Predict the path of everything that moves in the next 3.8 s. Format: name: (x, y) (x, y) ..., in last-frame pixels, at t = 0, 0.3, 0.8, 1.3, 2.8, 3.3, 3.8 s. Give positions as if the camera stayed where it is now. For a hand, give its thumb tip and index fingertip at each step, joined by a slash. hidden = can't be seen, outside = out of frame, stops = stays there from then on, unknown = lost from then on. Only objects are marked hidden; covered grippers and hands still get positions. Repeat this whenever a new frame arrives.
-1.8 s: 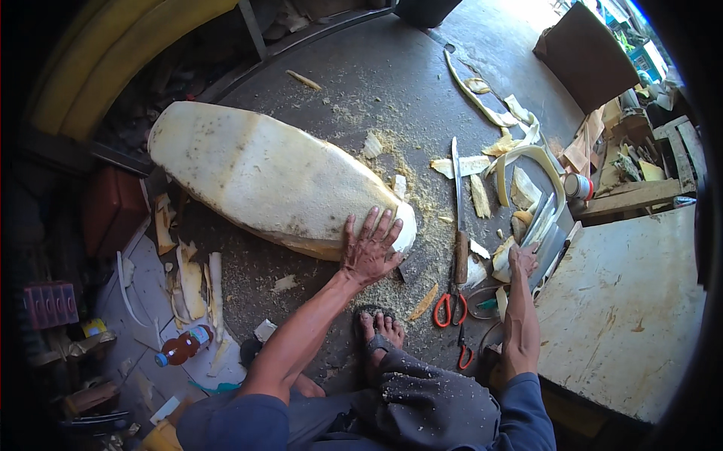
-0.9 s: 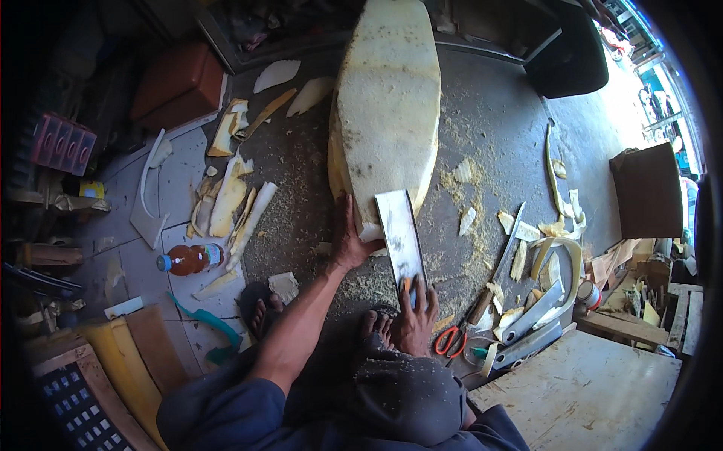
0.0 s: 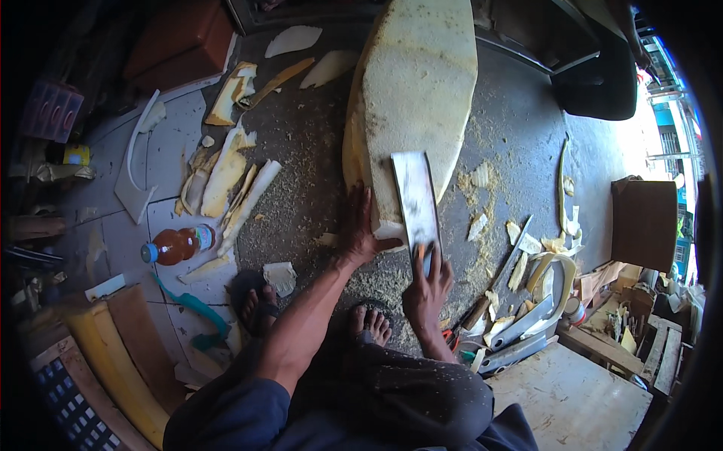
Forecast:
flat metal rasp plate: (418, 206) (419, 257) (394, 165) (408, 230) (423, 257) (432, 224) (443, 155)
left hand: (400, 248)/(367, 193) (405, 243)/(371, 187) (397, 236)/(368, 190) (378, 225)/(371, 191) (397, 239)/(367, 190) (402, 242)/(367, 190) (401, 254)/(368, 200)
right hand: (421, 281)/(418, 250) (418, 317)/(415, 292) (407, 249)/(400, 210) (420, 302)/(409, 270) (423, 317)/(421, 291) (430, 294)/(429, 267) (444, 248)/(442, 215)

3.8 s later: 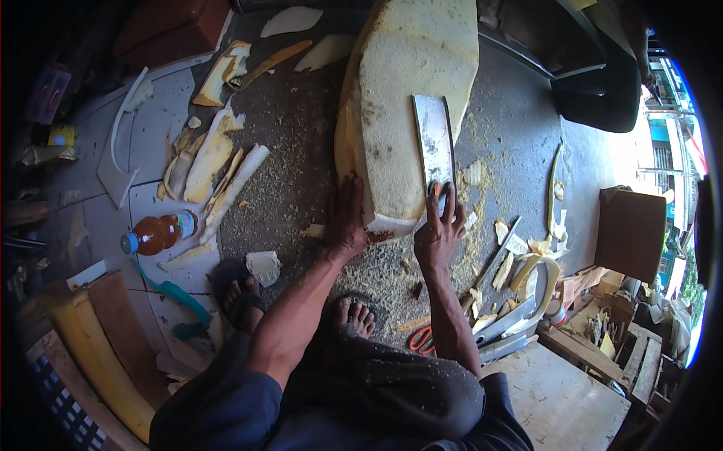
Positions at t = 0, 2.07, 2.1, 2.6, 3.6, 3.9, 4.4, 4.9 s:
flat metal rasp plate: (435, 149) (416, 262) (416, 252) (441, 149) (405, 246) (405, 258) (391, 189) (390, 166)
left hand: (386, 247)/(354, 191) (387, 234)/(355, 180) (386, 231)/(355, 178) (384, 234)/(354, 181) (364, 214)/(366, 181) (365, 216)/(365, 183) (364, 214)/(358, 181) (363, 217)/(359, 184)
right hand: (430, 243)/(430, 210) (417, 291)/(419, 262) (416, 293)/(417, 264) (438, 225)/(441, 192) (401, 309)/(399, 282) (402, 316)/(398, 289) (401, 270)/(393, 233) (401, 258)/(392, 220)

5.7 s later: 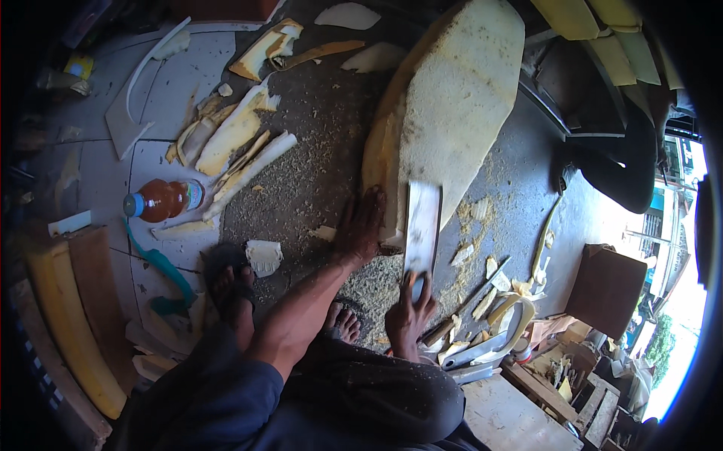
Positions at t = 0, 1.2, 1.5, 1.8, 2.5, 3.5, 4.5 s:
flat metal rasp plate: (423, 233) (416, 280) (422, 251) (439, 192) (449, 178) (422, 270) (405, 242)
right hand: (406, 304)/(408, 274) (403, 326)/(409, 302) (402, 313)/(404, 286) (424, 270)/(428, 236) (434, 255)/(440, 219) (408, 322)/(413, 295) (396, 311)/(396, 281)

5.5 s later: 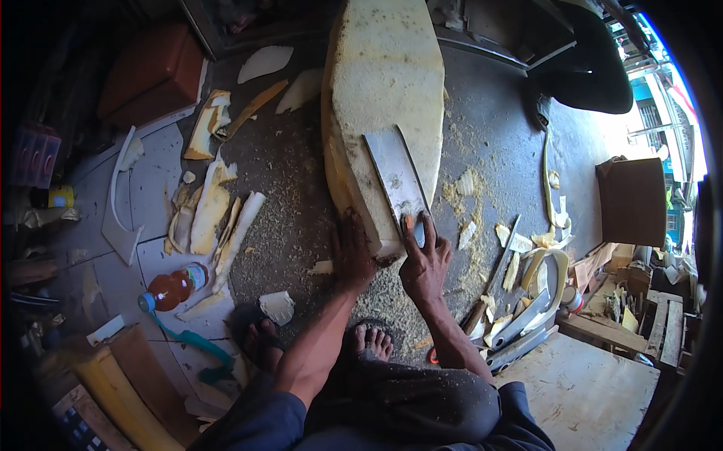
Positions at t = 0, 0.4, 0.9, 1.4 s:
flat metal rasp plate: (398, 180) (409, 186) (418, 273) (422, 207)
right hand: (418, 260)/(407, 224) (426, 278)/(416, 245) (422, 336)/(415, 308) (436, 281)/(427, 247)

